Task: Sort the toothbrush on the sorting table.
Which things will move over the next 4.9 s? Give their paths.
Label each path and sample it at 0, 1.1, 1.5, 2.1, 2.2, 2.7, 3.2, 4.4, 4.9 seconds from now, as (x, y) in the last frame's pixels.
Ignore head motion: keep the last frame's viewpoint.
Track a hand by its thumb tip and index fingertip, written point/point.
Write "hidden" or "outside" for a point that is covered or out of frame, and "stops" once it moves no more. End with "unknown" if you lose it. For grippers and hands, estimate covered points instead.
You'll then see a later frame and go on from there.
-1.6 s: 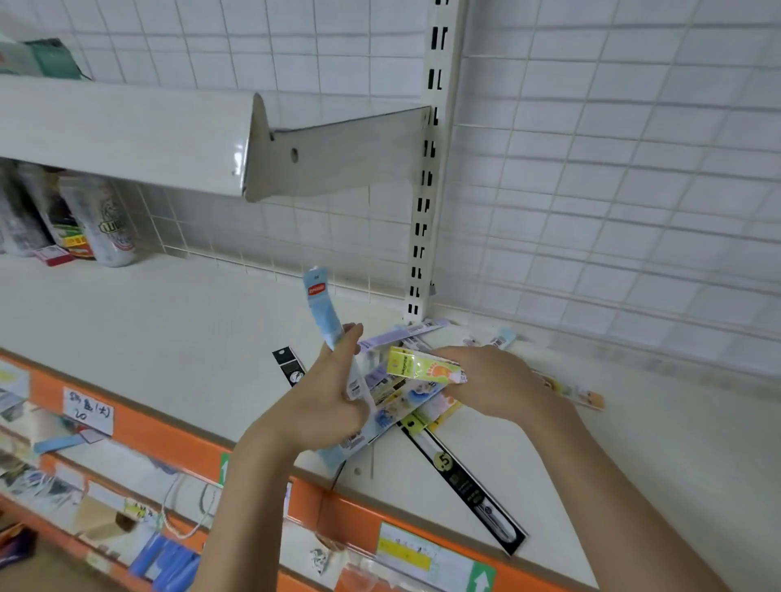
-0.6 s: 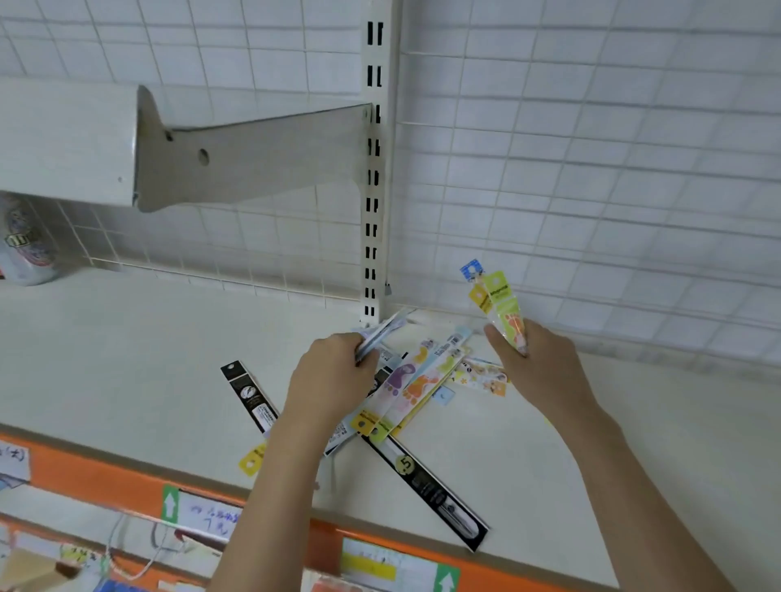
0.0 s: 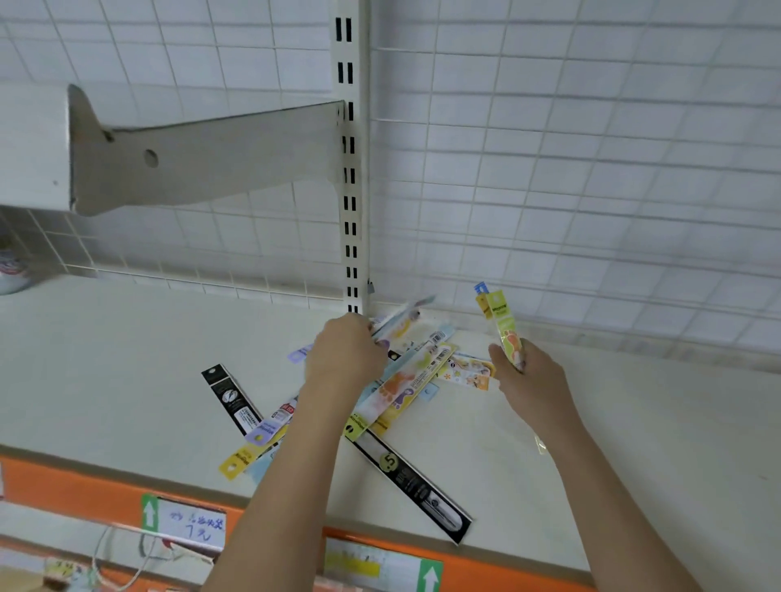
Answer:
bundle of toothbrush packs with blue front pack: (386, 327) (285, 343) (289, 349) (300, 351) (311, 351) (362, 346) (277, 365) (256, 365) (323, 296)
bundle of toothbrush packs with green front pack: (506, 331) (394, 381) (406, 367) (438, 357) (456, 341) (500, 339) (400, 345) (407, 346) (458, 355)
black toothbrush pack: (236, 405) (236, 405) (236, 405) (236, 405) (236, 405) (236, 405) (236, 405) (227, 388) hidden
pink footprint toothbrush pack: (393, 388) (409, 361) hidden hidden hidden hidden hidden hidden hidden
left hand: (380, 340)/(370, 352) (284, 364)/(274, 376) (292, 363)/(271, 386) (289, 365)/(280, 394) (300, 366)/(289, 396) (349, 360)/(342, 377) (269, 376)/(253, 403) (249, 397)/(235, 402) (314, 304)/(310, 308)
right hand: (496, 344)/(503, 369) (400, 391)/(411, 388) (410, 383)/(418, 361) (454, 376)/(456, 374) (464, 367)/(470, 357) (498, 358)/(497, 375) (426, 365)/(411, 349) (406, 367)/(425, 382) (462, 376)/(468, 387)

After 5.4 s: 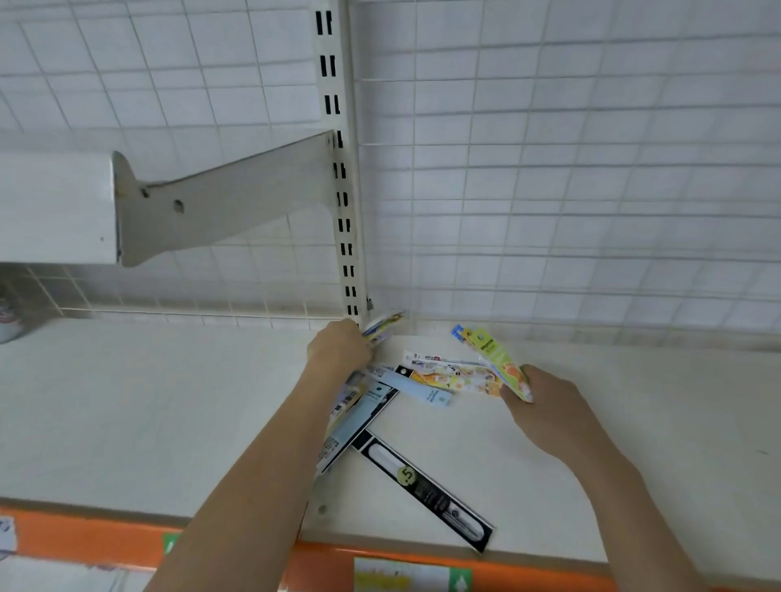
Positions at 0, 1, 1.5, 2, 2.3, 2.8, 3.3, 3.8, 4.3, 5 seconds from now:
bundle of toothbrush packs with blue front pack: (369, 332) (273, 358) (267, 356) (286, 339) (307, 344) (311, 380) (277, 396) (281, 396) (367, 399) (334, 353)
bundle of toothbrush packs with green front pack: (500, 363) (396, 340) (370, 352) (459, 341) (472, 350) (482, 362) (414, 405) (455, 393) (505, 369) (483, 363)
black toothbrush pack with a 5 logo: (423, 489) (423, 489) (423, 489) (423, 489) (423, 489) (423, 489) (423, 489) (481, 446) (570, 477) (553, 469)
purple toothbrush pack: (325, 356) (275, 338) (235, 316) (273, 287) (302, 299) hidden hidden hidden hidden hidden
pale blue toothbrush pack: (412, 387) (412, 387) (363, 373) (445, 425) (481, 445) (504, 466) hidden hidden hidden hidden
left hand: (365, 352)/(353, 352) (301, 373)/(287, 391) (279, 368)/(278, 379) (286, 353)/(295, 357) (301, 358)/(299, 370) (310, 397)/(289, 415) (265, 422)/(259, 434) (270, 423)/(262, 436) (357, 421)/(343, 398) (336, 368)/(319, 377)
right hand: (506, 386)/(518, 401) (412, 362)/(425, 376) (397, 371)/(398, 366) (450, 364)/(469, 383) (467, 385)/(475, 355) (475, 387)/(475, 390) (409, 427)/(440, 442) (458, 426)/(473, 429) (493, 394)/(525, 413) (479, 388)/(494, 401)

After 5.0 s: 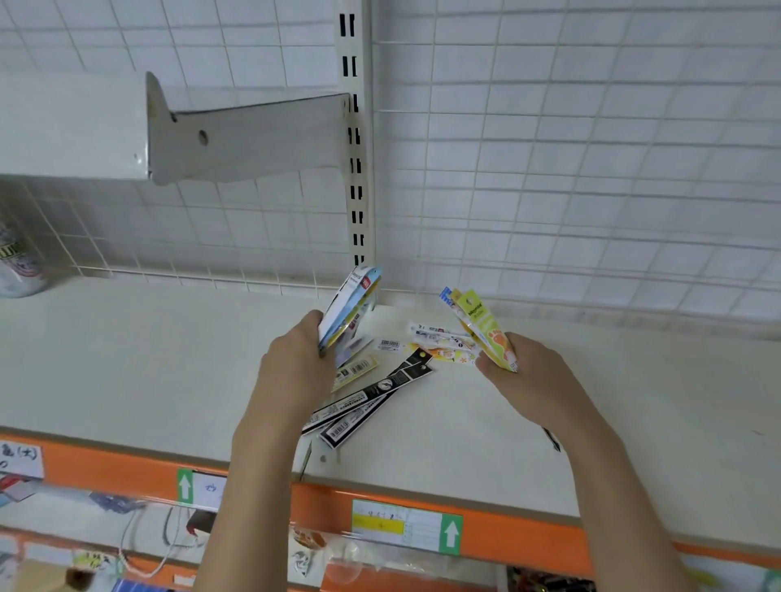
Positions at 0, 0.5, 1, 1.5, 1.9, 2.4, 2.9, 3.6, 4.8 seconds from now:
bundle of toothbrush packs with blue front pack: (342, 314) (395, 360) (418, 377) (366, 320) (282, 335) (318, 334) (343, 336) (335, 313) (328, 372)
bundle of toothbrush packs with green front pack: (486, 332) (514, 329) (531, 323) (505, 325) (414, 334) (454, 315) (490, 327) (495, 329) (465, 351)
black toothbrush pack with a 5 logo: (547, 433) (559, 436) (574, 432) hidden hidden hidden hidden hidden hidden
white and orange toothbrush pack: (437, 353) (437, 353) (437, 353) (437, 353) (437, 353) (452, 366) (509, 418) (511, 421) hidden
lilac and yellow toothbrush pack: (326, 361) (326, 361) (326, 361) (326, 361) (326, 361) (326, 361) (325, 382) (323, 411) hidden
left hand: (343, 328)/(326, 336) (384, 377)/(369, 360) (402, 388)/(383, 375) (361, 341)/(339, 341) (275, 359)/(256, 379) (321, 363)/(290, 378) (318, 365)/(312, 363) (335, 344)/(323, 368) (322, 399)/(305, 398)
right hand: (480, 355)/(494, 368) (505, 349)/(509, 362) (521, 347)/(528, 360) (507, 349)/(515, 366) (436, 351)/(435, 350) (466, 339)/(481, 359) (496, 364)/(505, 346) (493, 361)/(500, 328) (461, 376)/(463, 360)

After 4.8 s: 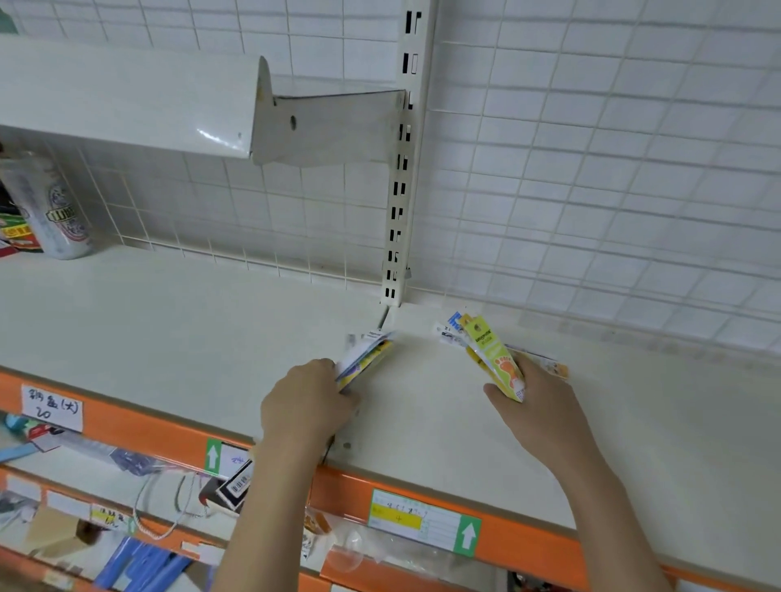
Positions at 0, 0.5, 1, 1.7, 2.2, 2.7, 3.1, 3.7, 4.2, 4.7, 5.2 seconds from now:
bundle of toothbrush packs with blue front pack: (356, 363) (334, 320) (319, 341) (365, 339) (378, 309) (421, 308) (399, 308) (388, 312) (391, 306) (482, 298) (489, 315)
bundle of toothbrush packs with green front pack: (494, 358) (498, 358) (501, 356) (540, 353) (592, 332) (566, 322) (479, 330) (497, 302) (488, 346) (659, 314) (648, 342)
white cartoon toothbrush pack: (527, 358) (527, 358) (527, 358) (527, 358) (527, 358) (527, 358) (488, 332) hidden hidden hidden hidden
white toothbrush pack with red label: hidden hidden hidden hidden hidden hidden hidden (485, 343) (506, 365) hidden hidden
left hand: (348, 389)/(332, 386) (318, 345)/(318, 358) (349, 338)/(332, 349) (349, 367)/(344, 366) (367, 327)/(369, 340) (419, 330)/(402, 326) (399, 330)/(383, 312) (384, 330)/(378, 310) (387, 324)/(380, 319) (508, 311)/(505, 303) (495, 355)/(480, 351)
right hand: (488, 382)/(491, 366) (494, 383)/(495, 366) (496, 381)/(496, 370) (530, 378)/(539, 380) (582, 359)/(581, 357) (574, 352)/(576, 365) (505, 350)/(501, 347) (517, 327)/(517, 298) (511, 368)/(519, 356) (605, 300)/(620, 328) (604, 355)/(623, 380)

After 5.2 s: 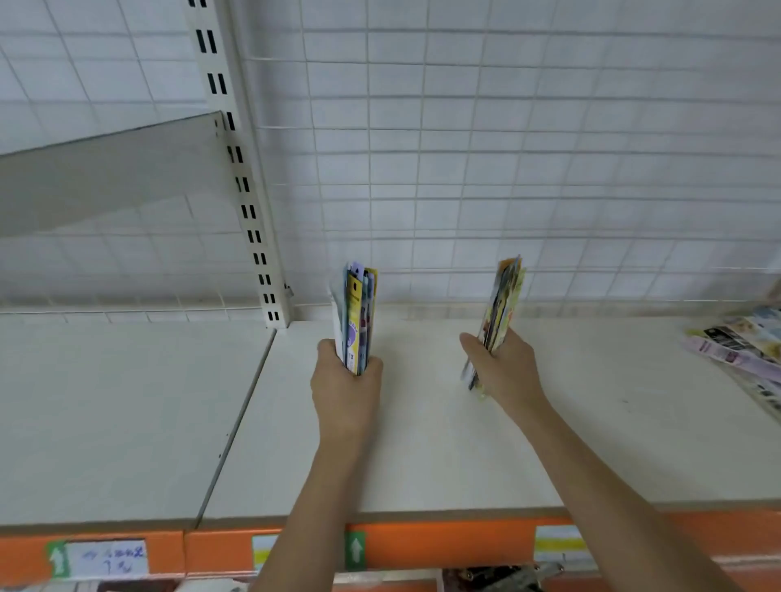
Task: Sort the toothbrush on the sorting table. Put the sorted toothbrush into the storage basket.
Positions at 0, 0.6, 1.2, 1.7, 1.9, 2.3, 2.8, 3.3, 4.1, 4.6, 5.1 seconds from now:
bundle of toothbrush packs with blue front pack: (355, 323) (567, 345) (666, 329) outside outside outside outside outside outside outside outside
bundle of toothbrush packs with green front pack: (498, 317) outside outside outside outside outside outside outside outside stops
left hand: (368, 361)/(353, 361) (594, 358)/(587, 358) (688, 346)/(689, 373) outside outside outside outside outside outside outside outside
right hand: (467, 337)/(484, 356) (751, 355)/outside outside outside outside outside outside outside outside outside outside

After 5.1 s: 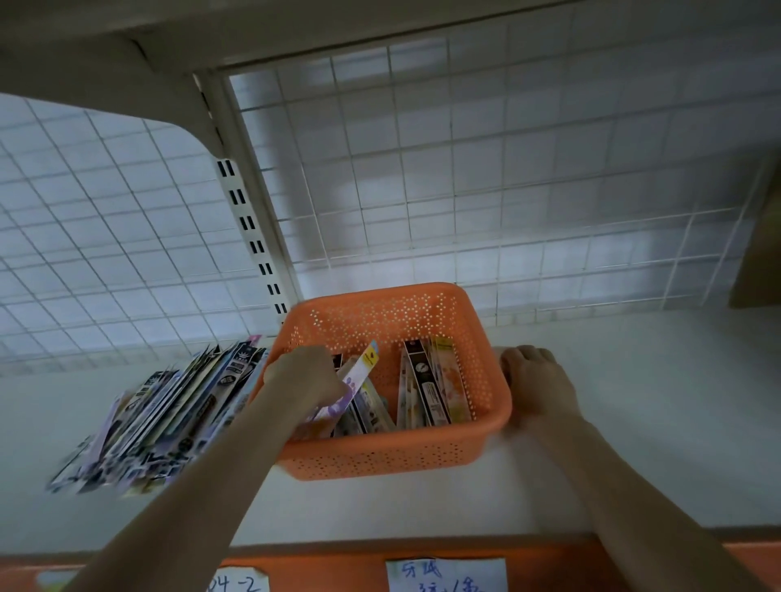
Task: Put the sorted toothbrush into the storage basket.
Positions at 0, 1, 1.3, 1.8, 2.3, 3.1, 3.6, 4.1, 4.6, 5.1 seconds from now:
large stack of assorted toothbrush packs: (165, 417) (165, 417) (165, 417) (165, 417) (144, 420) (164, 416) (156, 419) (165, 418) (160, 416) (147, 415)
left hand: (338, 391)/(319, 392) (178, 414)/(178, 425) (45, 453)/(44, 446) (49, 428)/(53, 411) (97, 414)/(101, 404) (131, 408)/(126, 380) (133, 415)/(123, 387) (129, 411)/(122, 387) (141, 407)/(125, 378) (135, 426)/(94, 432)
right hand: (505, 367)/(504, 359) (332, 330)/(336, 329) (192, 374)/(192, 383) (151, 378)/(239, 350) (171, 383)/(219, 385) (203, 378)/(246, 354) (163, 392)/(239, 353) (206, 399)/(246, 342) (208, 394)/(225, 318) (192, 389)/(216, 316)

